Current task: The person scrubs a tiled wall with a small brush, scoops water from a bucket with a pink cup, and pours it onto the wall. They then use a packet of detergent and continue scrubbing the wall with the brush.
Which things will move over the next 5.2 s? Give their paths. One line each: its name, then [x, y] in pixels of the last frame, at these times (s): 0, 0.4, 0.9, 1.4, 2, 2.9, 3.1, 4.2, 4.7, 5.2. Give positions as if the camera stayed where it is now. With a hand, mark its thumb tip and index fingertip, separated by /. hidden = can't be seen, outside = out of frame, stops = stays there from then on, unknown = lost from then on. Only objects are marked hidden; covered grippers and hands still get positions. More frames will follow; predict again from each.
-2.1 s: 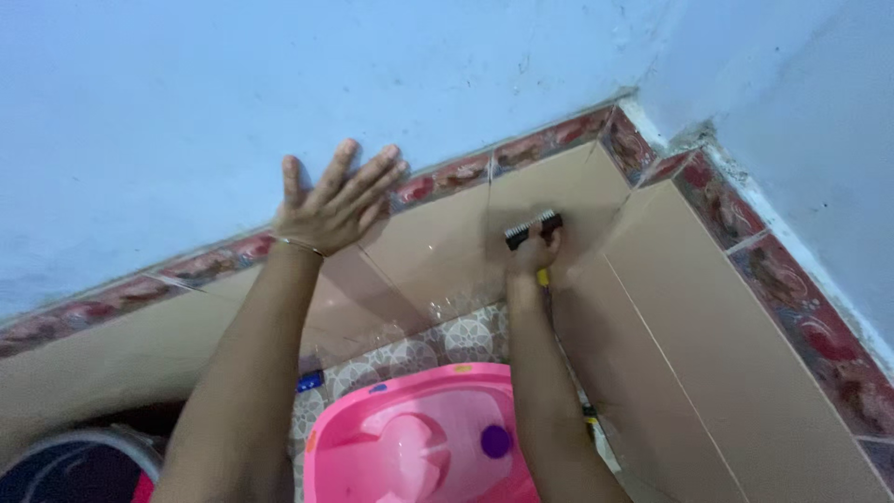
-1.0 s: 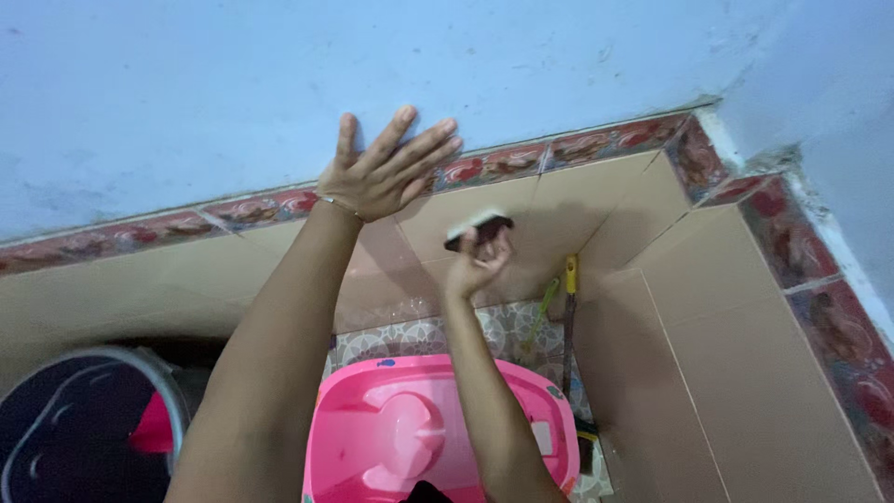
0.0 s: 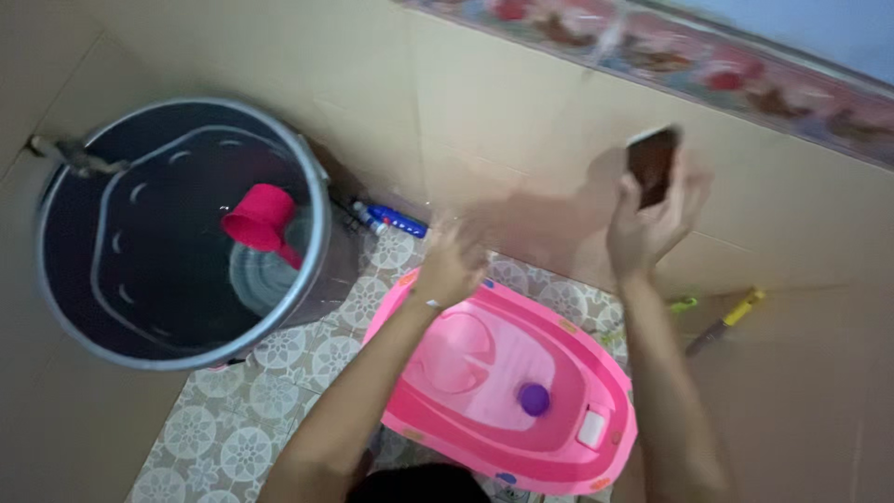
small dark scrub brush with white bristles: [651, 163] [484, 169] [420, 152] [350, 106] [319, 112] [272, 121] [289, 54] [198, 59] hidden hidden
left hand: [487, 261]/[491, 243] [349, 241]/[349, 215] [315, 210]/[305, 185] [310, 208]/[296, 179] [302, 212]/[285, 180] [276, 207]/[257, 180] [271, 204]/[248, 181] [246, 211]/[221, 192] [245, 211]/[220, 191] [213, 214]/[191, 202]
right hand: [624, 176]/[680, 150] [474, 189]/[458, 169] [421, 175]/[402, 152] [352, 128]/[333, 106] [328, 84]/[301, 53] [270, 139]/[239, 116] [297, 95]/[263, 68] [201, 80]/[160, 56] [144, 34]/[137, 25] [133, 43]/[126, 36]

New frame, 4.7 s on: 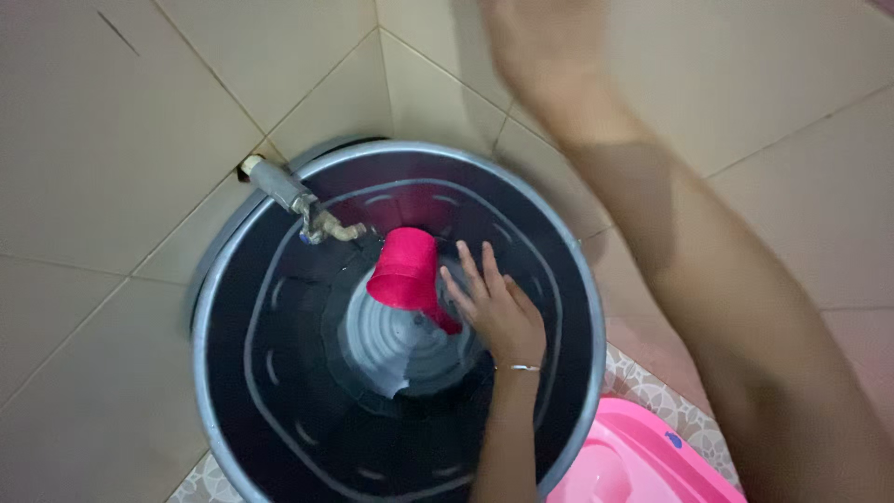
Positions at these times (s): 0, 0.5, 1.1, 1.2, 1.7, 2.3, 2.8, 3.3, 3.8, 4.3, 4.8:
small dark scrub brush with white bristles: hidden hidden [651, 291] [654, 328] [688, 311] [783, 365] [764, 320] [857, 378] [856, 395] outside outside
left hand: [506, 279]/[483, 244] [478, 280]/[450, 251] [546, 300]/[530, 260] [587, 315]/[580, 269] [674, 355]/[702, 308] [685, 369]/[712, 332] [685, 353]/[704, 314] [698, 347]/[705, 314] [702, 416]/[706, 382] [763, 493]/[777, 463] [785, 492]/[793, 464]
right hand: [505, 15]/[496, 1] [454, 21]/[445, 10] [648, 313]/[618, 286] [641, 341]/[618, 314] [673, 329]/[651, 302] [763, 380]/[742, 353] [739, 333]/[723, 306] [838, 392]/[837, 364] [828, 379]/outside [890, 412]/outside outside

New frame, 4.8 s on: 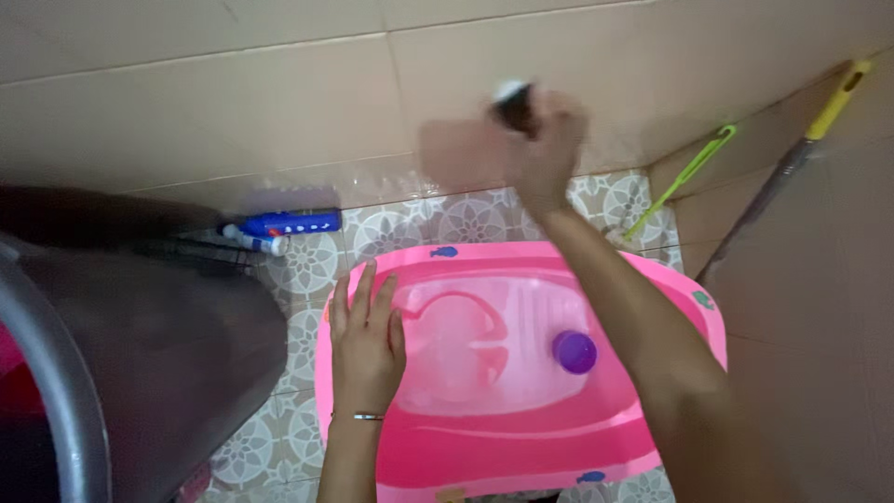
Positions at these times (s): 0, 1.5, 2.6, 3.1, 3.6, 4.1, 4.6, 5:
small dark scrub brush with white bristles: [517, 108] [466, 177] outside [600, 82] [604, 120] [588, 90] [510, 182] [407, 198]
right hand: [515, 129]/[542, 98] [462, 198]/[449, 181] [722, 16]/[792, 2] [623, 57]/[667, 49] [604, 113]/[638, 104] [567, 128]/[612, 86] [502, 188]/[482, 181] [407, 214]/[383, 206]

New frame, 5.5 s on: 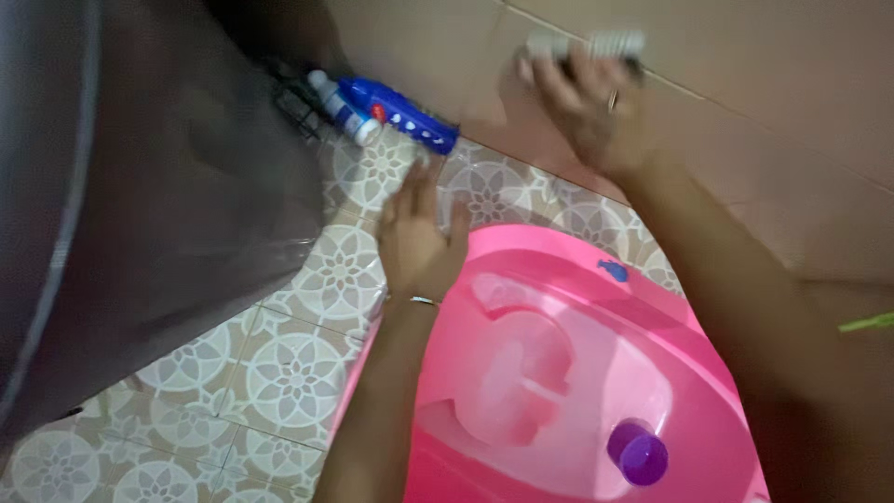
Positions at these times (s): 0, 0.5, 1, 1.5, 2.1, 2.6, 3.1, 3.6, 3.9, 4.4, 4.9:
small dark scrub brush with white bristles: [584, 57] [527, 65] [576, 128] [541, 98] [486, 51] [566, 120] [628, 92] [801, 254] [760, 194] [883, 231] [716, 209]
left hand: [465, 208]/[440, 161] [480, 237]/[470, 227] [465, 227]/[454, 204] [455, 235]/[443, 196] [446, 231]/[434, 193] [483, 234]/[480, 189] [542, 231]/[537, 180] unknown
right hand: [572, 99]/[545, 69] [527, 115]/[499, 80] [559, 152]/[531, 126] unknown

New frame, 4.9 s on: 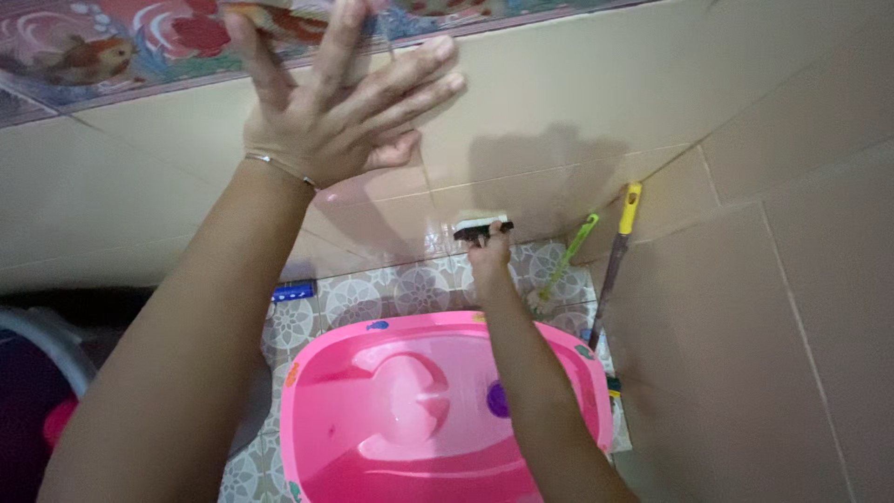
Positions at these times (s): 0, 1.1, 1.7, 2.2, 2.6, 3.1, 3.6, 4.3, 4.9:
small dark scrub brush with white bristles: [483, 228] outside outside outside outside outside outside outside outside
left hand: [403, 149]/[434, 82] [576, 398]/[618, 363] outside outside outside outside outside outside outside
right hand: [504, 217]/[507, 214] outside outside outside outside outside outside outside outside

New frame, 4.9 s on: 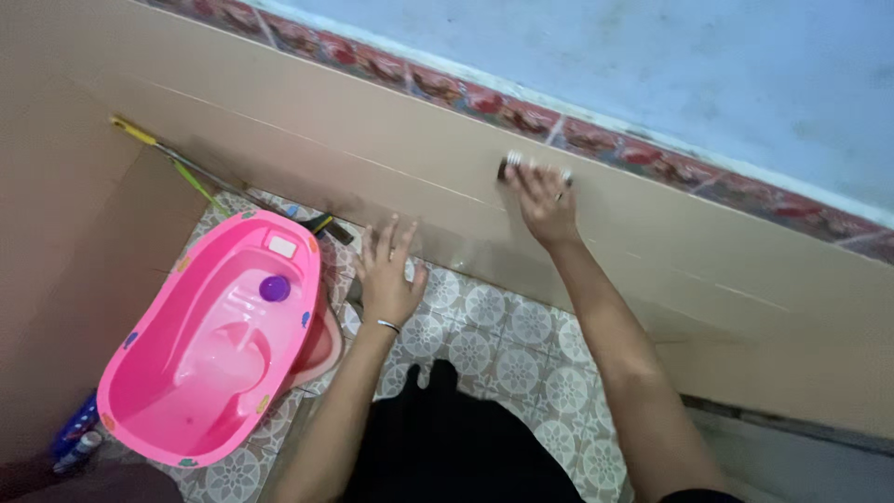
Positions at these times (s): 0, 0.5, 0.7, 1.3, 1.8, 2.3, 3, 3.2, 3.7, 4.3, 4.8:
small dark scrub brush with white bristles: [535, 172] [510, 182] [522, 164] [527, 178] [411, 183] [449, 193] [444, 187] [443, 188] [453, 179] [445, 177] [441, 170]
left hand: [420, 268]/[412, 223] [374, 277]/[357, 232] [366, 278]/[347, 236] [355, 280]/[334, 239] [381, 225]/[381, 217] [427, 169]/[440, 178] [450, 182]/[427, 174] [448, 184]/[428, 176] [462, 175]/[440, 168] [449, 172]/[432, 164] [446, 160]/[430, 152]
right hand: [529, 188]/[518, 172] [504, 195]/[487, 178] [510, 176]/[503, 158] [521, 187]/[518, 171] [402, 196]/[416, 164] [487, 135]/[481, 129] [533, 65]/[514, 30] [529, 64]/[512, 30] [532, 72]/[516, 38] [533, 77]/[521, 40] [533, 73]/[522, 34]

